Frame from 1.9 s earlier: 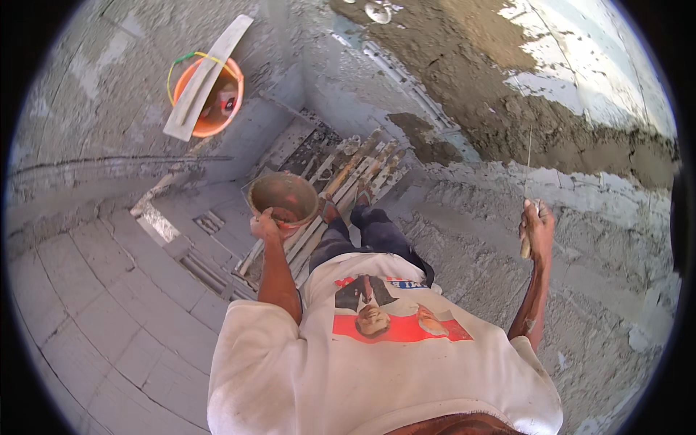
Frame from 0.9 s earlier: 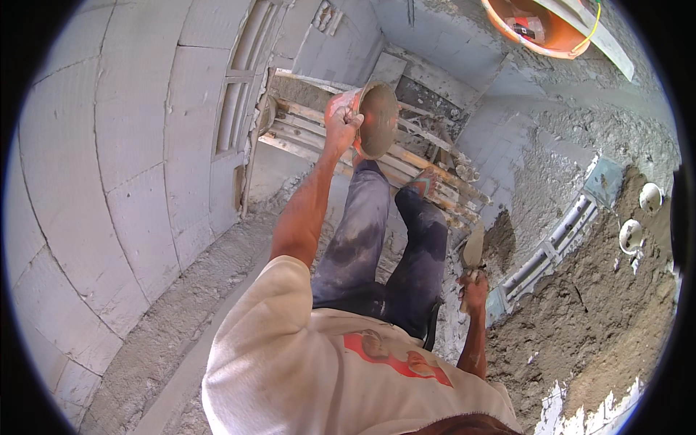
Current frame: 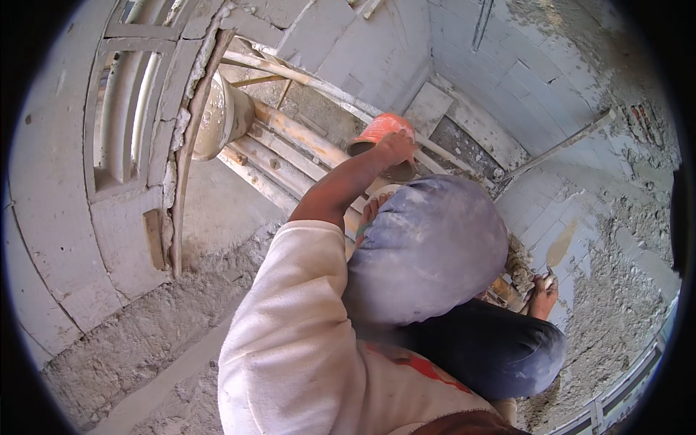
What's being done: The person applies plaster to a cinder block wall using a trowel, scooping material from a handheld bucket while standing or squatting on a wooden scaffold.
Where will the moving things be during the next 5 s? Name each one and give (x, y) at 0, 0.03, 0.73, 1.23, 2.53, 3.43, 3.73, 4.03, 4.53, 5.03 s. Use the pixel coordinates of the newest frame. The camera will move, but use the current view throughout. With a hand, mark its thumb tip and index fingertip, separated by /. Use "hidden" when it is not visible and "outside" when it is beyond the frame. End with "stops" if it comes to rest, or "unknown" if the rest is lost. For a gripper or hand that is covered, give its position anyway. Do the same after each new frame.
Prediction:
steel trowel with wooden handle: (557, 253) (555, 251) (531, 232) (507, 183) (505, 170) (520, 197) (533, 244) (518, 298) (482, 366) (506, 373)
small plaster-coated orange bucket: (384, 145) (376, 143) (324, 125) (324, 125) (324, 125) (324, 125) hidden hidden hidden hidden
white plaster bucket: (221, 114) (221, 114) (221, 114) (216, 120) (278, 174) (301, 152) (419, 147) (573, 265) (550, 386) (520, 346)
left hand: (408, 154)/(412, 146) (395, 154)/(399, 145) (379, 134)/(378, 120) (215, 136)/(227, 127) (290, 227)/(297, 229) (243, 123)/(243, 152) (364, 66)/(349, 106) (599, 240)/(560, 222) (555, 382)/(553, 364) (545, 340)/(541, 331)
right hand: (539, 275)/(542, 275) (537, 274)/(539, 274) (520, 254)/(522, 253) (500, 210)/(502, 208) (497, 202)/(499, 198) (502, 223)/(506, 220) (513, 264)/(515, 256) (494, 308)/(494, 304) (465, 372)/(459, 366) (484, 386)/(486, 389)

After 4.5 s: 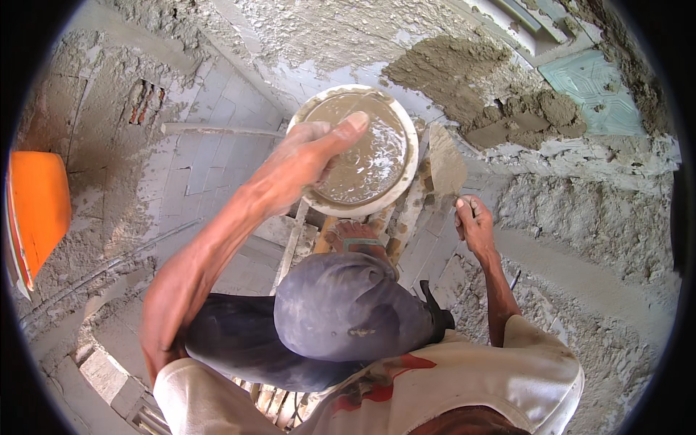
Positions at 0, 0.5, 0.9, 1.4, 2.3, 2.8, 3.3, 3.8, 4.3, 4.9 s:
steel trowel with wooden handle: (449, 172) (447, 135) (427, 143) (375, 155) (521, 212) (496, 215) (498, 238) (497, 294) (492, 287) (479, 255)
white plaster bucket: (353, 151) (386, 158) stops
small plastic cup with red label: hidden hidden hidden (20, 222) (35, 214) (43, 210) hidden (367, 228) (380, 218) hidden
left hand: (359, 122)/(332, 157) (366, 119)/(364, 125) (345, 118)/(335, 106) (63, 146)/(63, 150) (60, 189)/(67, 187) (53, 233)/(52, 218) unknown
right hand: (458, 200)/(455, 205) (471, 166)/(478, 156) (464, 168)/(469, 159) (395, 188)/(405, 192) (555, 266)/(561, 271) (532, 266)/(545, 275) (529, 290)/(534, 291) (510, 332)/(514, 324) (506, 325)/(512, 319) (499, 283)/(508, 288)

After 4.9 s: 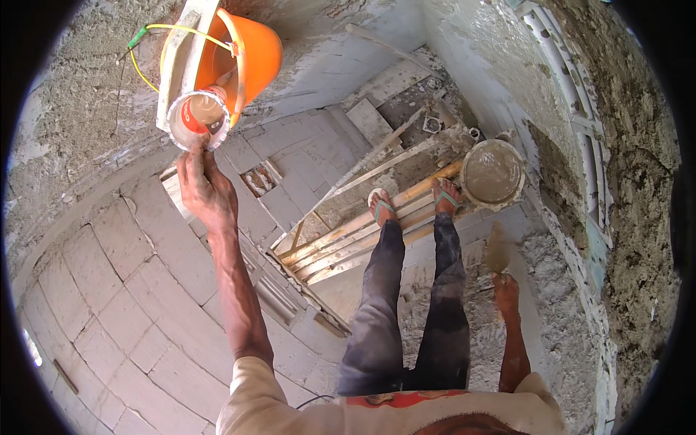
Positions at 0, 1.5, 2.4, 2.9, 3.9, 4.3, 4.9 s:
steel trowel with wooden handle: (497, 254) (531, 170) (510, 155) (510, 204) (500, 187) (487, 186) (480, 180)
left hand: (212, 149)/(208, 132) (386, 291)/(379, 276) (391, 284)/(386, 274) (387, 283)/(382, 273) (387, 281)/(380, 272) (389, 281)/(383, 273) (382, 279)/(376, 271)
right hand: (495, 275)/(496, 282) (536, 199)/(535, 192) (516, 174)/(515, 168) (505, 224)/(506, 224) (499, 210)/(507, 207) (480, 199)/(488, 200) (490, 199)/(478, 206)

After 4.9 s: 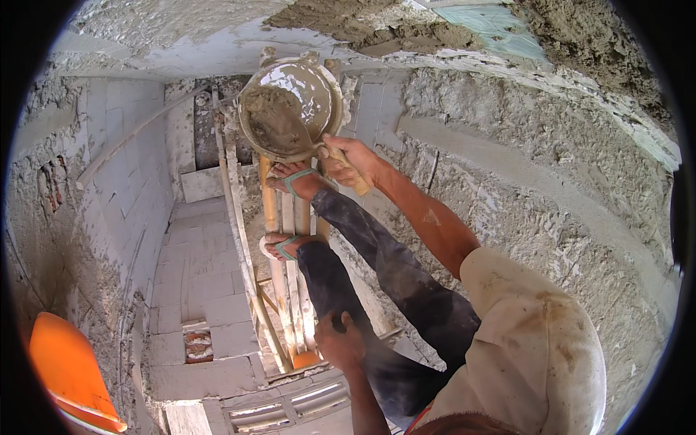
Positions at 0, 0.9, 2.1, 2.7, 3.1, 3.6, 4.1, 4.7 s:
steel trowel with wooden handle: (291, 133) (332, 111) (420, 125) hidden hidden (353, 119) (308, 125) (305, 122)
left hand: (345, 316)/(333, 315) (347, 315)/(335, 314) (330, 304)/(302, 291) (276, 345)/(264, 336) (323, 341)/(310, 332) (361, 325)/(314, 342) (371, 336)/(328, 355) (354, 327)/(311, 340)
right hand: (324, 132)/(323, 153) (364, 134)/(366, 122) (470, 189)/(474, 150) unknown

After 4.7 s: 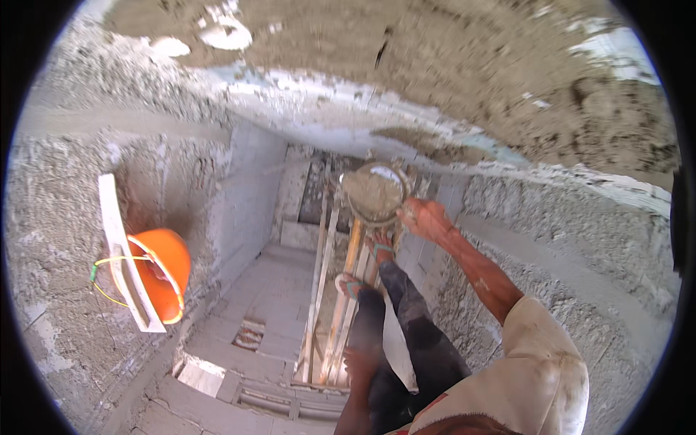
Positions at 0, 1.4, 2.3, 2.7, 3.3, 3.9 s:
steel trowel with wooden handle: (378, 195) (426, 215) (376, 200) (358, 331) hidden (404, 168)
left hand: (379, 346)/(343, 348) (381, 342)/(347, 336) (380, 343)/(348, 338) (368, 333)/(347, 321) (368, 336)/(349, 328) (381, 343)/(355, 340)
right hand: (401, 215)/(408, 203) (442, 233)/(445, 224) (399, 215)/(405, 205) (423, 349)/(428, 317) unknown

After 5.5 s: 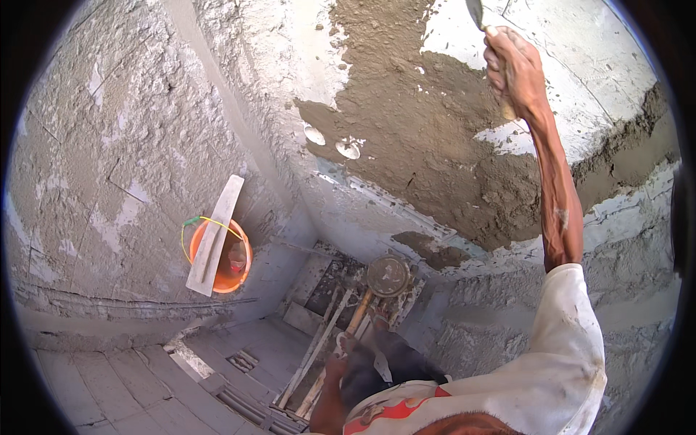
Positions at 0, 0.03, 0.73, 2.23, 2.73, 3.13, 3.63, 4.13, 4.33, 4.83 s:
steel trowel with wooden handle: (477, 16) (498, 24) (416, 285) (345, 22) (426, 291) (412, 274) (393, 294) (388, 261) (381, 232) (223, 27)
left hand: (348, 358)/(340, 356) (346, 360)/(337, 358) (367, 373)/(347, 370) (362, 344)/(348, 338) (372, 377)/(349, 373) (368, 373)/(349, 370) (367, 376)/(349, 372) (369, 375)/(348, 371) (370, 351)/(356, 351) (353, 336)/(343, 337)
right hand: (470, 42)/(468, 60) (493, 37)/(489, 55) (422, 297)/(425, 294) (398, 41)/(400, 61) (430, 302)/(433, 306) (422, 285)/(422, 281) (400, 304)/(402, 299) (399, 275)/(404, 270) (400, 246)/(404, 237) (359, 28)/(336, 64)

